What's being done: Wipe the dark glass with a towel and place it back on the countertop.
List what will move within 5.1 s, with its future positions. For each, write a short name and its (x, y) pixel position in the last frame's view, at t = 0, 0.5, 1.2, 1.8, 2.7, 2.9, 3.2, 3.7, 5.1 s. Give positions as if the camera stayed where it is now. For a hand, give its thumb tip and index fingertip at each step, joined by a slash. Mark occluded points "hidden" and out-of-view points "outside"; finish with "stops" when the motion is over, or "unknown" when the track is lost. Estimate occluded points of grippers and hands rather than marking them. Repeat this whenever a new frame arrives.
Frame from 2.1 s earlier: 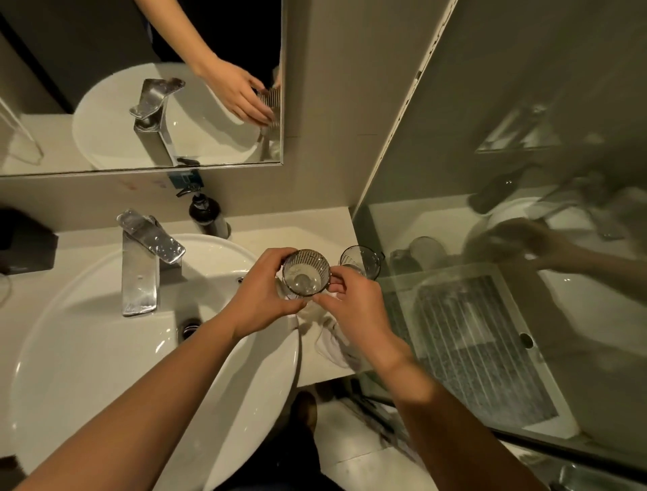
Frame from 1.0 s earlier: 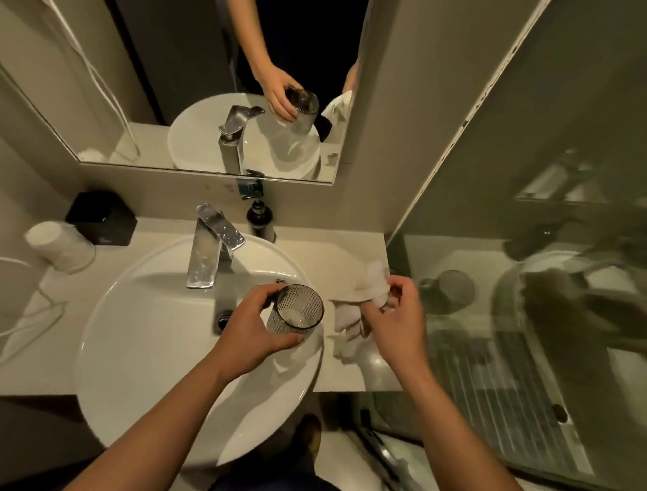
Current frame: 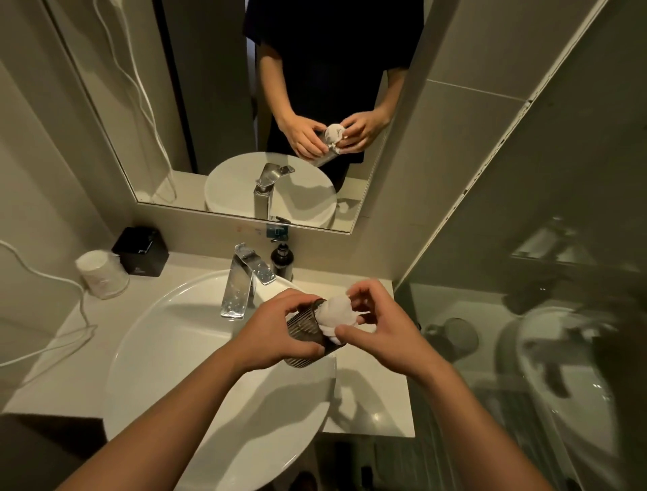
dark ribbed glass: (311, 332) (304, 333) (321, 321) (318, 322) (331, 323) (331, 325) (327, 336) (333, 327) (340, 325)
white towel: (337, 315) (336, 315) (352, 310) (352, 312) (359, 309) (356, 311) (355, 321) (359, 316) (369, 315)
left hand: (321, 350)/(323, 301) (311, 332)/(307, 305) (336, 326)/(335, 298) (328, 316)/(331, 297) (335, 334)/(338, 297) (330, 350)/(333, 303) (326, 351)/(323, 310) (335, 351)/(341, 301) (344, 346)/(349, 302)
right hand: (336, 328)/(343, 297) (337, 321)/(336, 303) (342, 319)/(351, 302) (343, 324)/(353, 313) (350, 313)/(358, 313) (347, 313)/(352, 313) (342, 333)/(352, 325) (349, 317)/(356, 319) (360, 316)/(366, 315)

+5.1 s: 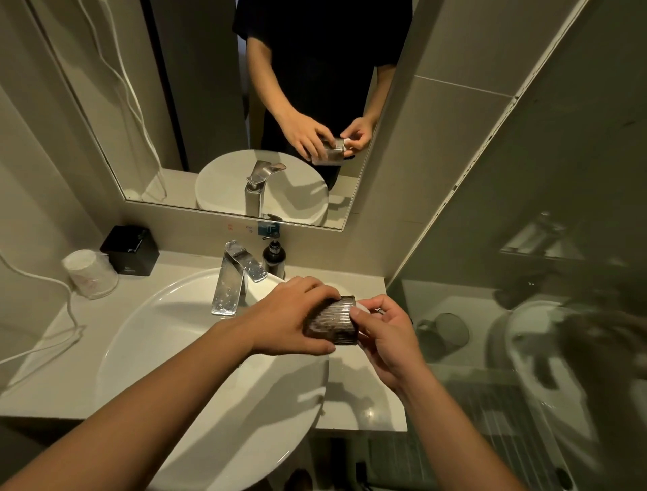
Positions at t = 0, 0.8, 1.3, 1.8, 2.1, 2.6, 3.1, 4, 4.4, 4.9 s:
dark ribbed glass: (332, 321) (332, 323) (327, 332) (318, 294) (335, 282) (337, 276) (337, 273) (345, 277) stops
white towel: (360, 310) (359, 311) (357, 318) (404, 290) (371, 294) (364, 261) (373, 268) (381, 267) stops
left hand: (335, 342)/(340, 298) (335, 350)/(336, 303) (331, 343)/(329, 304) (323, 292)/(311, 274) (341, 279)/(324, 262) (340, 274)/(336, 264) (350, 271)/(334, 251) (345, 262)/(341, 260) (357, 272)/(338, 256) (351, 273)/(348, 262)
right hand: (351, 311)/(357, 311) (347, 317)/(354, 309) (346, 322)/(353, 314) (411, 270)/(418, 268) (387, 254)/(396, 272) (365, 272)/(379, 234) (369, 274)/(395, 239) (383, 268)/(400, 237) stops

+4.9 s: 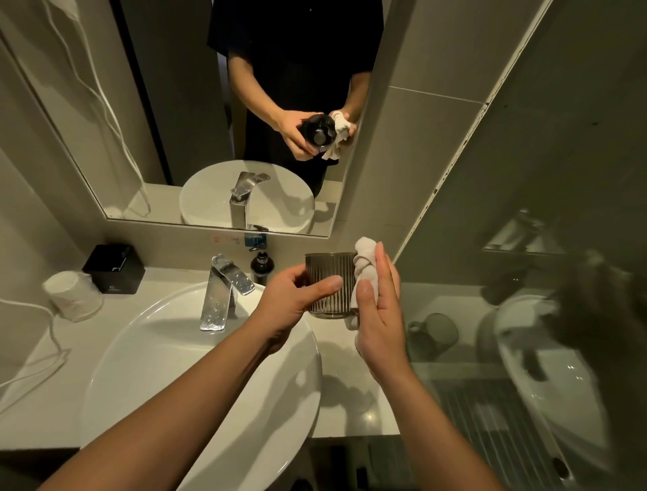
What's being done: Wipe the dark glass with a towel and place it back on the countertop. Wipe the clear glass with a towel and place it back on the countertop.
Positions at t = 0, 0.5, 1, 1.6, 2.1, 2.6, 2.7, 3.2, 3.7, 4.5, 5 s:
dark ribbed glass: (331, 285) (329, 285) (327, 290) (342, 284) (330, 310) (319, 312) (324, 303) (326, 276) (322, 277) (317, 282) (317, 282)
white towel: (365, 271) (362, 271) (361, 272) (336, 348) (362, 388) (352, 407) stops
left hand: (337, 283)/(334, 271) (342, 284)/(334, 273) (340, 292)/(332, 273) (353, 306)/(333, 262) (340, 336)/(322, 289) (323, 338)/(310, 296) (329, 328)/(314, 288) (331, 295)/(322, 264) (328, 292)/(316, 269) (319, 293)/(305, 265) (378, 348)/(366, 309)
right hand: (367, 278)/(379, 244) (363, 278)/(374, 244) (361, 276)/(370, 245) (355, 308)/(326, 302) (361, 370)/(360, 348) (343, 344)/(351, 315) (340, 323)/(345, 289) (334, 293)/(335, 269) (329, 290)/(331, 274) (331, 290)/(341, 270) (391, 346)/(387, 313)

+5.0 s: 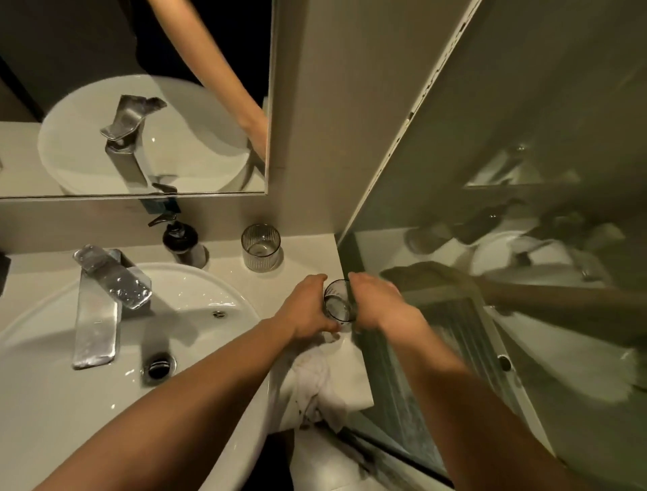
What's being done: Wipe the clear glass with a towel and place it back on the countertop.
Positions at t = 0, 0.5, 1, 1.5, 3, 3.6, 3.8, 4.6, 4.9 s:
clear glass mug with handle: (340, 303) (324, 299) (209, 365) (206, 389) (216, 367) (216, 383) (213, 388) (216, 398) (234, 381)
white towel: (317, 387) (317, 387) (317, 387) (315, 390) (233, 355) (235, 360) (226, 370) (236, 375) (251, 355)
left hand: (343, 329)/(327, 278) (331, 334)/(315, 272) (235, 394)/(198, 330) (227, 422)/(187, 359) (237, 402)/(218, 322) (228, 413)/(230, 325) (223, 408)/(229, 327) (219, 381)/(226, 341) (254, 406)/(248, 328)
right hand: (358, 324)/(351, 282) (338, 330)/(337, 274) (232, 396)/(229, 308) (304, 392)/(321, 367) (236, 393)/(226, 362) (240, 382)/(224, 364) (234, 369)/(233, 367) (242, 385)/(251, 357) (263, 354)/(269, 346)

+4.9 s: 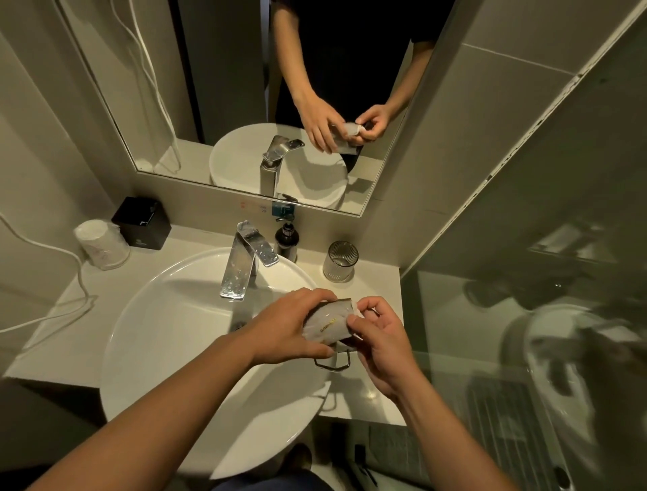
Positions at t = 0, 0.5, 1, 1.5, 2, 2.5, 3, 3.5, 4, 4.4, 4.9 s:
clear glass mug with handle: (329, 326) (326, 342) (337, 326) (344, 327) (341, 339) (351, 330) (345, 326) (339, 327) (347, 322) (338, 333) (326, 282)
white towel: (334, 322) (335, 339) (343, 328) (351, 324) (350, 335) (358, 328) (355, 322) (351, 321) (354, 318) (351, 327) (429, 277)
left hand: (336, 351)/(339, 298) (332, 327)/(333, 308) (333, 354)/(340, 301) (343, 341)/(346, 279) (341, 352)/(354, 311) (348, 357)/(361, 303) (350, 338)/(361, 290) (346, 338)/(357, 296) (353, 347)/(367, 292) (352, 338)/(360, 295) (336, 276)/(318, 248)
right hand: (348, 318)/(355, 312) (354, 329)/(359, 322) (362, 317)/(370, 314) (363, 325)/(376, 316) (361, 336)/(373, 321) (363, 324)/(376, 315) (365, 319)/(377, 305) (371, 315)/(371, 307) (370, 314)/(373, 310) (370, 323)/(378, 317) (438, 270)/(451, 263)

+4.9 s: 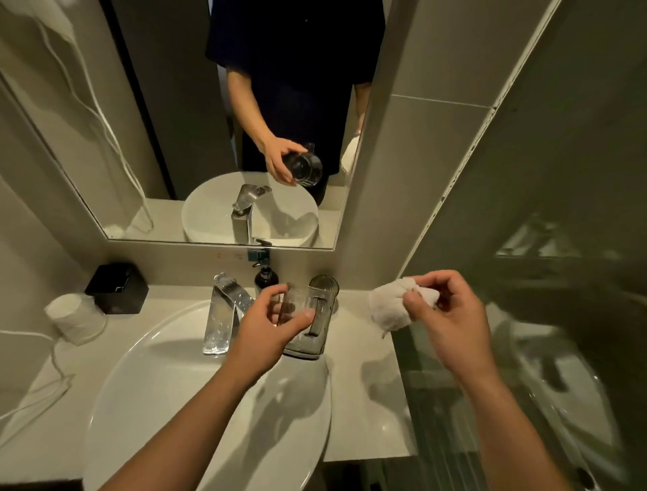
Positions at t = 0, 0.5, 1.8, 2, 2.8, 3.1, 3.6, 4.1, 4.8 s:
clear glass mug with handle: (305, 322) (318, 302) (334, 305) (338, 300) (341, 310) (344, 306) (339, 310) (337, 311) (345, 313)
white towel: (397, 304) (354, 295) (370, 303) (370, 288) (375, 303) (376, 297) (370, 304) (371, 308) (385, 299)
left hand: (313, 315)/(294, 289) (323, 294)/(300, 272) (326, 268)/(323, 277) (336, 283)/(329, 271) (343, 281)/(330, 271) (337, 265)/(329, 260) (353, 293)/(333, 275) (352, 301)/(342, 280) (363, 311)/(340, 289)
right hand: (407, 295)/(416, 286) (362, 298)/(369, 278) (365, 299)/(379, 268) (362, 298)/(380, 263) (371, 308)/(386, 273) (370, 308)/(388, 273) (362, 314)/(381, 279) (366, 312)/(380, 280) (389, 305)/(408, 276)

